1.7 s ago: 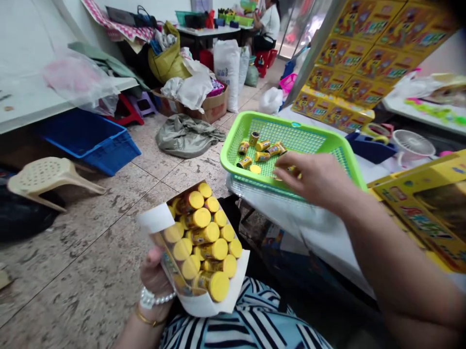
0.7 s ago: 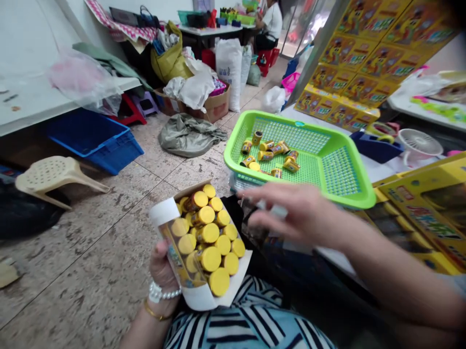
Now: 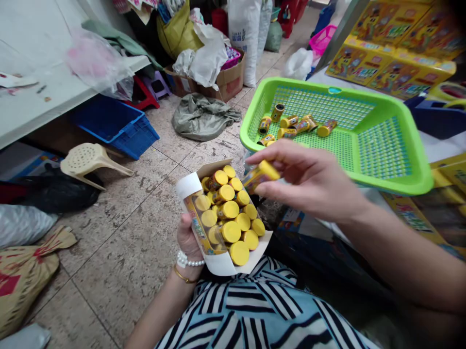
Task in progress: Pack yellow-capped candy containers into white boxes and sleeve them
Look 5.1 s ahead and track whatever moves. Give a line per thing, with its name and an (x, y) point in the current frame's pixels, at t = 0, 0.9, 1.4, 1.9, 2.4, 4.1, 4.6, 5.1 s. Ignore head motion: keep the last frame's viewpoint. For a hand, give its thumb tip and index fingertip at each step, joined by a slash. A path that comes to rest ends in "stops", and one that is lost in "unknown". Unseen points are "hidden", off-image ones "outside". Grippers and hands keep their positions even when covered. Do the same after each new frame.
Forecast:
yellow windowed box of candy containers: (224, 219) (223, 214) (221, 223) (234, 240) (238, 233) hidden hidden (296, 164)
green plastic basket: (335, 136) (335, 136) (335, 136) (335, 136) (335, 136) (335, 136) (315, 105) (334, 96)
yellow-capped candy container: (327, 127) (302, 127) (295, 128) (222, 208) hidden hidden hidden hidden
left hand: (187, 210)/(211, 194) (186, 207)/(211, 191) (185, 212)/(208, 193) (194, 219)/(217, 204) (198, 218)/(222, 210) unknown

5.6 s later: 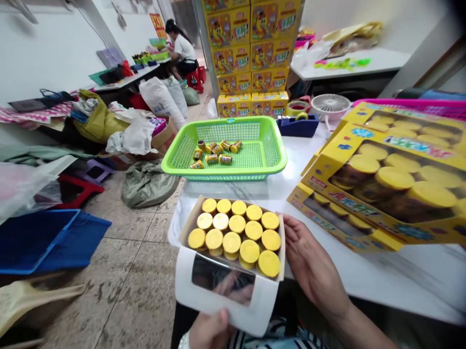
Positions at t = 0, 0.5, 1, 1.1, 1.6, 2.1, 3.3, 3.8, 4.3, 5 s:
yellow windowed box of candy containers: (232, 252) (231, 252) (227, 256) (225, 251) (224, 262) (238, 262) (237, 250) (240, 252) (244, 251) (248, 258)
left hand: (223, 309)/(243, 272) (172, 256)/(174, 236) (180, 270)/(202, 229) (173, 284)/(202, 232) (191, 270)/(206, 229) (194, 279)/(161, 246) (198, 235)/(203, 213) (235, 261)/(217, 217) (231, 267)/(219, 223) (232, 284)/(223, 231)
right hand: (296, 239)/(280, 216) (280, 300)/(290, 253) (259, 335)/(268, 258) (263, 326)/(268, 254) (269, 301)/(272, 255) (299, 288)/(277, 261) (281, 238)/(273, 211) (274, 249)/(270, 212) (274, 255)/(270, 221) (277, 268)/(272, 231)

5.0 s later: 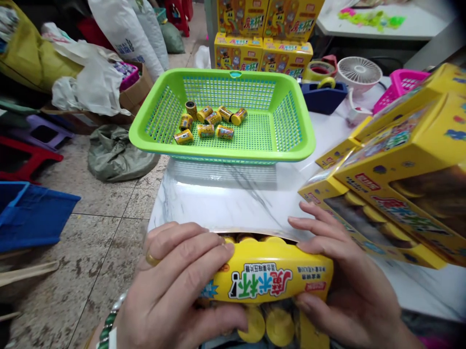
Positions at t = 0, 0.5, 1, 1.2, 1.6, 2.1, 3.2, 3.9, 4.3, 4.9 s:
yellow windowed box of candy containers: (266, 286) (260, 290) (261, 279) (262, 280) (263, 293) (256, 292) (252, 296) (255, 297) (251, 295) (237, 310)
left hand: (245, 325)/(230, 250) (244, 328)/(230, 251) (238, 272)/(233, 235) (235, 277)/(233, 233) (236, 278)/(239, 247) (224, 272)/(226, 235) (212, 268)/(210, 249) (222, 247)/(217, 247) (203, 255)/(204, 223) (204, 265)/(206, 255)
right hand: (298, 290)/(300, 249) (294, 302)/(285, 251) (298, 250)/(285, 236) (296, 261)/(280, 238) (295, 267)/(284, 256) (294, 260)/(292, 251) (294, 266)/(289, 257) (298, 264)/(292, 250) (295, 259)/(295, 248) (283, 263)/(273, 258)

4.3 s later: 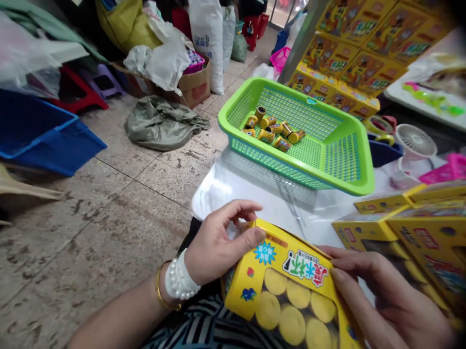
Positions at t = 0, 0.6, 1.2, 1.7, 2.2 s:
yellow windowed box of candy containers: (291, 289) (282, 294) (264, 287) (274, 285) (302, 286)
left hand: (266, 234)/(263, 210) (274, 242)/(272, 235) (261, 251)/(273, 234) (261, 231)/(266, 232) (262, 212)/(257, 205)
right hand: (336, 277)/(334, 268) (325, 274)/(318, 266) (294, 261)/(283, 250) (285, 259)/(280, 240) (316, 343)/(322, 294)

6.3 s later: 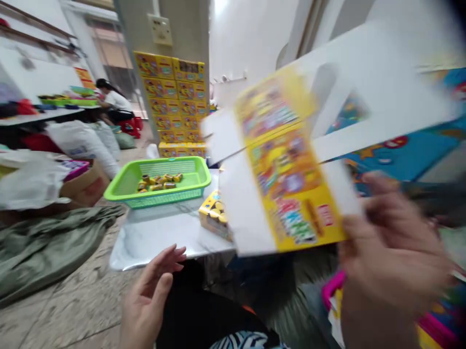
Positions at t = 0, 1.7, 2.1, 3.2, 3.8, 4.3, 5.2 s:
empty yellow and white folding carton: (291, 165) outside outside outside outside outside hidden
left hand: (164, 272)/(169, 252) outside (134, 340)/(137, 331) unknown
right hand: (315, 230)/(326, 200) (188, 331)/(190, 322) (201, 296)/(195, 281) (205, 290)/(198, 252) (183, 328)/(188, 258) (194, 333)/(161, 344) outside

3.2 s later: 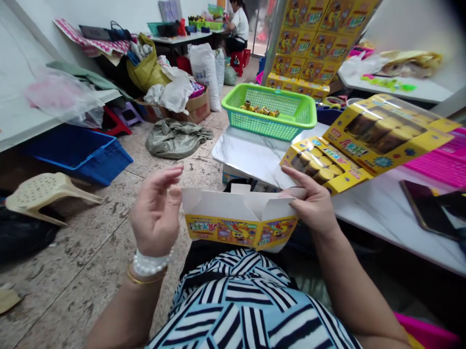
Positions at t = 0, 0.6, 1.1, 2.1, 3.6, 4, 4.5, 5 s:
empty yellow and white folding carton: (239, 219) (255, 246) (240, 236) (219, 285) (232, 223) (236, 214) (236, 217) (234, 211)
right hand: (279, 196)/(282, 170) (252, 205)/(267, 171) (259, 212)/(243, 198) (275, 206)/(256, 166) (250, 213)/(242, 200) (248, 210)/(240, 199) (246, 201)/(244, 202) (273, 204)/(262, 198)

